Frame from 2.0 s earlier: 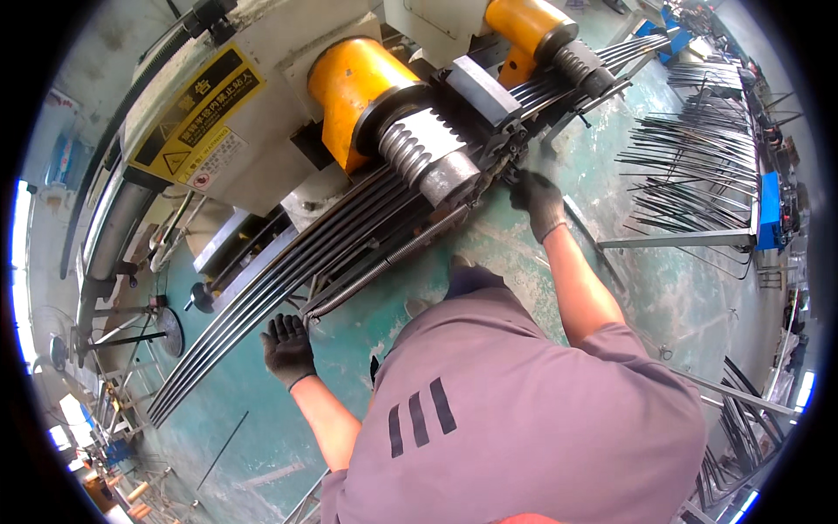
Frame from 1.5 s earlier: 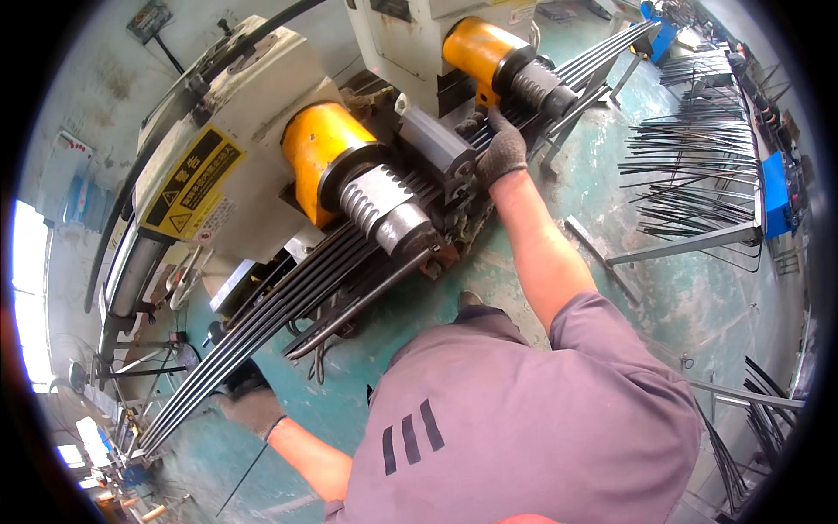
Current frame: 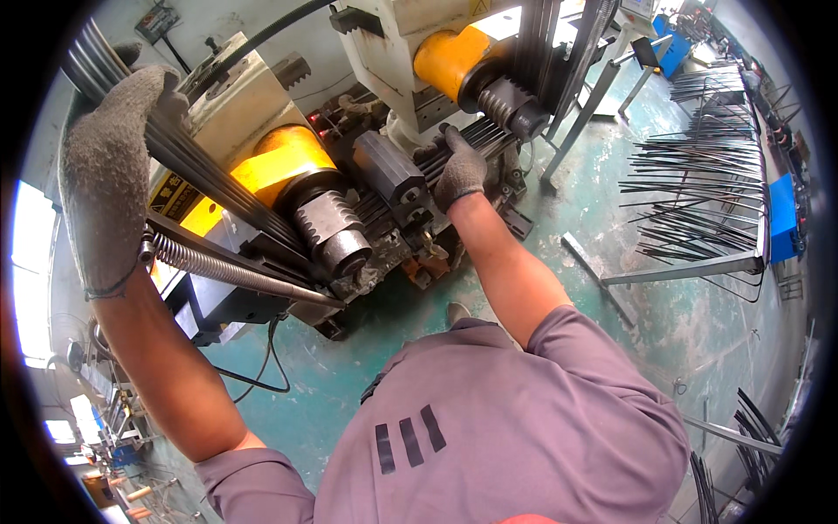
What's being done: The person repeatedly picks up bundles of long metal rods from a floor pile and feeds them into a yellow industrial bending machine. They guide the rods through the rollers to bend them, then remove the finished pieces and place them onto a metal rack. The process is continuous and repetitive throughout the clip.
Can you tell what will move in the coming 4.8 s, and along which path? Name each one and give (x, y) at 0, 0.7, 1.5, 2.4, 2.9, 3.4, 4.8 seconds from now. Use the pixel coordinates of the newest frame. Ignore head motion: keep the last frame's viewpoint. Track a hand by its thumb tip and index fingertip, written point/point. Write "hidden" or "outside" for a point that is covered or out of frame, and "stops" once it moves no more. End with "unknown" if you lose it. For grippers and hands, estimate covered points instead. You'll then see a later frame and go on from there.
bundle of long dark metal rods: (429, 170) (429, 167) (426, 180) (422, 190) (424, 187) (599, 292) hidden
left hand: (151, 108)/(151, 69) (148, 92)/(147, 72) (109, 126)/(126, 107) (121, 146)/(128, 153) (112, 163)/(122, 162) (206, 430)/(205, 383) (519, 439)/(505, 438)
right hand: (450, 129)/(441, 128) (450, 129)/(441, 128) (451, 138)/(441, 145) (445, 150)/(437, 155) (438, 155)/(431, 155) (620, 237)/(608, 241) (630, 308)/(632, 297)

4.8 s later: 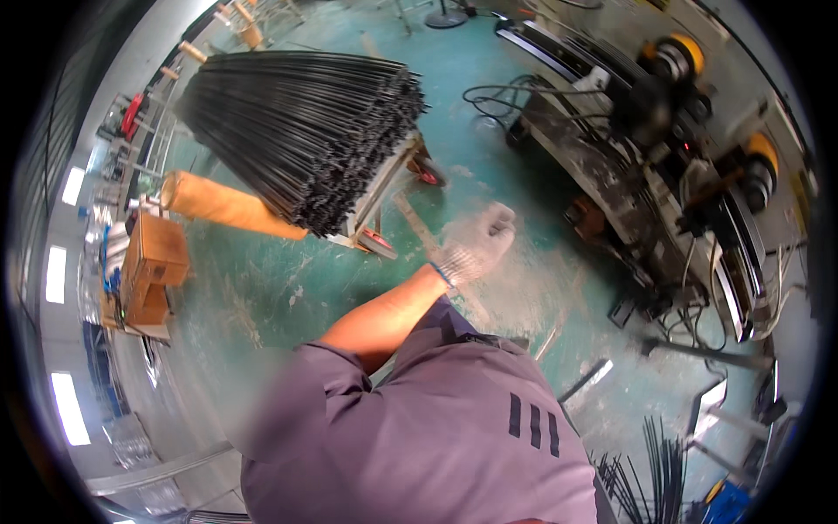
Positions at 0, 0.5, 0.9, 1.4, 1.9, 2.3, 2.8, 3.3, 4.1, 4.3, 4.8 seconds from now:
bundle of long dark metal rods: hidden hidden hidden hidden (250, 110) (308, 120) (388, 153) (504, 142) (628, 98) (643, 107) (662, 135)
left hand: (507, 232)/(504, 218) (300, 177)/(298, 169) (308, 179)/(307, 173) (307, 175)/(306, 171) (302, 171)/(302, 167) (316, 136)/(330, 139) (382, 130)/(391, 133) (455, 53)/(460, 53) (501, 3)/(514, 6) (503, 4)/(515, 8) (557, 27)/(567, 34)
right hand: (560, 422)/(568, 425) (358, 140)/(374, 108) (328, 138)/(353, 119) (337, 121)/(352, 116) (308, 120)/(321, 131) (428, 185)/(443, 178) (641, 307)/(644, 307) (664, 312)/(659, 302) (734, 224)/(730, 232) (739, 228)/(736, 231) (712, 182)/(708, 185)

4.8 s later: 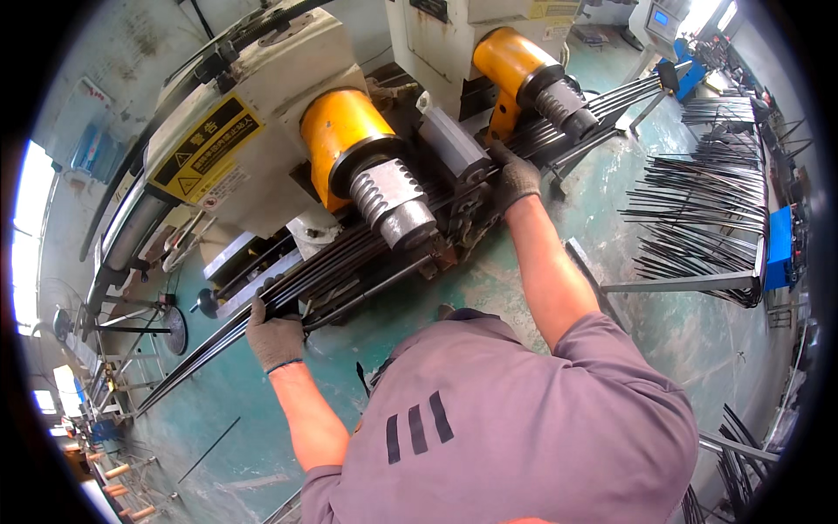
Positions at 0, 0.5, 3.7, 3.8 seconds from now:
bundle of long dark metal rods: (439, 207) (436, 208) (432, 267) (433, 269)
left hand: (254, 296)/(264, 282) (231, 320)/(238, 305) (263, 373)/(270, 360) (269, 368)/(277, 356)
right hand: (496, 143)/(491, 145) (482, 156)/(482, 157) (496, 268)/(497, 275) (498, 264)/(500, 271)

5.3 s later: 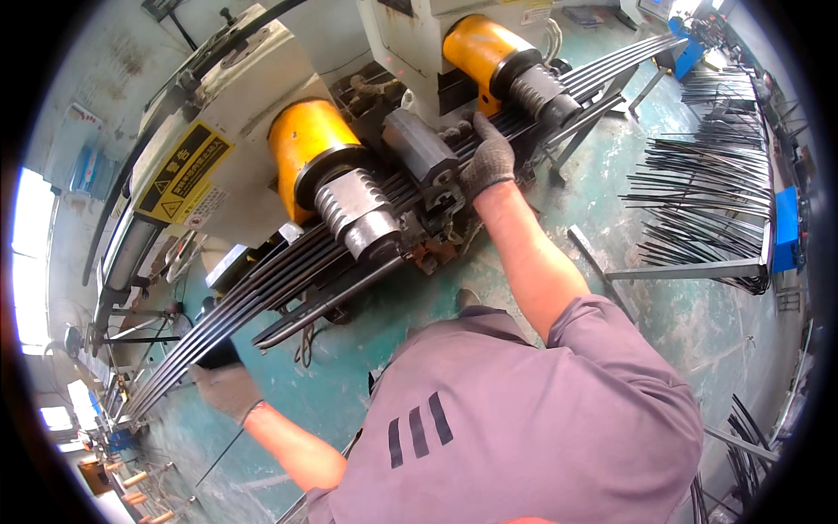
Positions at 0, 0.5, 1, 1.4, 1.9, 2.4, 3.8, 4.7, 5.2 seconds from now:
bundle of long dark metal rods: (406, 196) (416, 194) (462, 153) (460, 153) (459, 153) (465, 152) (465, 158) (578, 223) (737, 307)
left hand: (185, 366)/(197, 332) (89, 298)/(97, 275) (153, 96)/(164, 81) (160, 87)/(171, 75) (171, 84)/(163, 74) (150, 43)/(145, 18) (148, 120)/(147, 85) (127, 451)/(97, 390) (554, 306)/(563, 298)
right hand: (480, 114)/(468, 116) (471, 118)/(462, 118) (468, 117)/(458, 118) (468, 118)/(460, 118) (468, 118)/(459, 118) (467, 119)/(459, 118) (458, 142)/(450, 139) (563, 182)/(556, 183) (748, 277)/(744, 276)

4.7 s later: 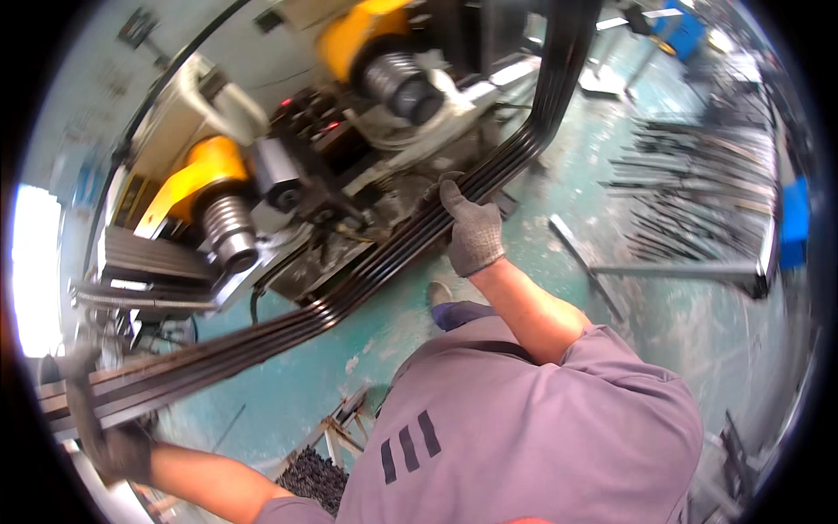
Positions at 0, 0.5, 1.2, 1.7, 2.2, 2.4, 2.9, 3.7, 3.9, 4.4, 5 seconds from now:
bundle of long dark metal rods: (419, 236) (719, 330) hidden hidden hidden hidden hidden hidden hidden hidden hidden
bundle of long dark metal rods: hidden hidden hidden hidden hidden hidden hidden outside outside (331, 510) (386, 465)
left hand: (81, 392)/(71, 362) (438, 322)/(452, 313) (566, 311)/(560, 304) (410, 472)/(396, 469) outside outside outside outside outside (364, 523)/(367, 513) (323, 516)/(326, 511)
right hand: (454, 179)/(450, 180) (743, 286)/(738, 284) (769, 224)/(770, 226) (566, 322)/(569, 312) (349, 516)/(323, 502) (345, 523)/(326, 507) (341, 516)/(332, 504) outside outside (479, 421)/(475, 404) (593, 180)/(597, 181)

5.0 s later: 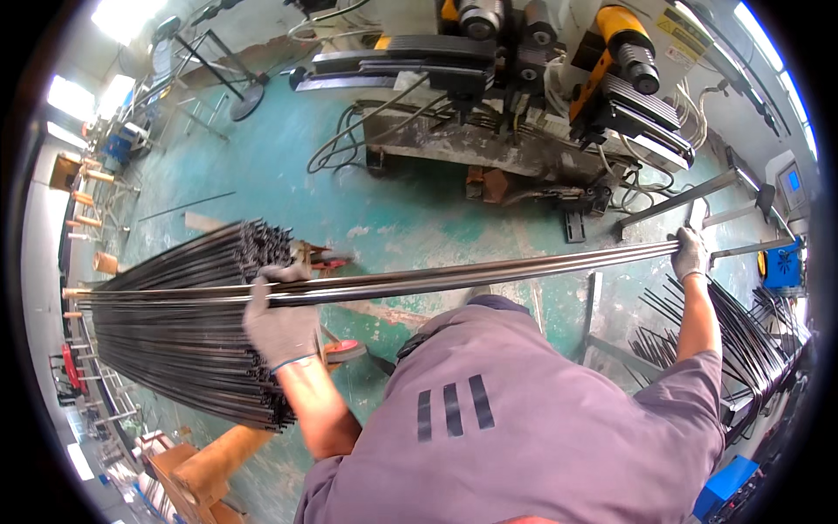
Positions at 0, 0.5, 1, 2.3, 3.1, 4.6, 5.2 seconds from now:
bundle of long dark metal rods: (380, 284) (459, 179) (449, 93) (510, 86) (506, 86) (437, 92) (492, 115)
left hand: (262, 277)/(271, 275) (286, 134)/(292, 130) (265, 69)/(275, 57) (342, 62)/(352, 63) (318, 65)/(329, 63) (206, 103)/(218, 96) (194, 106)/(210, 102)
right hand: (676, 241)/(678, 243) (655, 216)/(662, 206) (616, 152)/(611, 146) (564, 89)/(566, 96) (580, 84)/(579, 89) (592, 218)/(577, 218) (560, 208)/(545, 211)

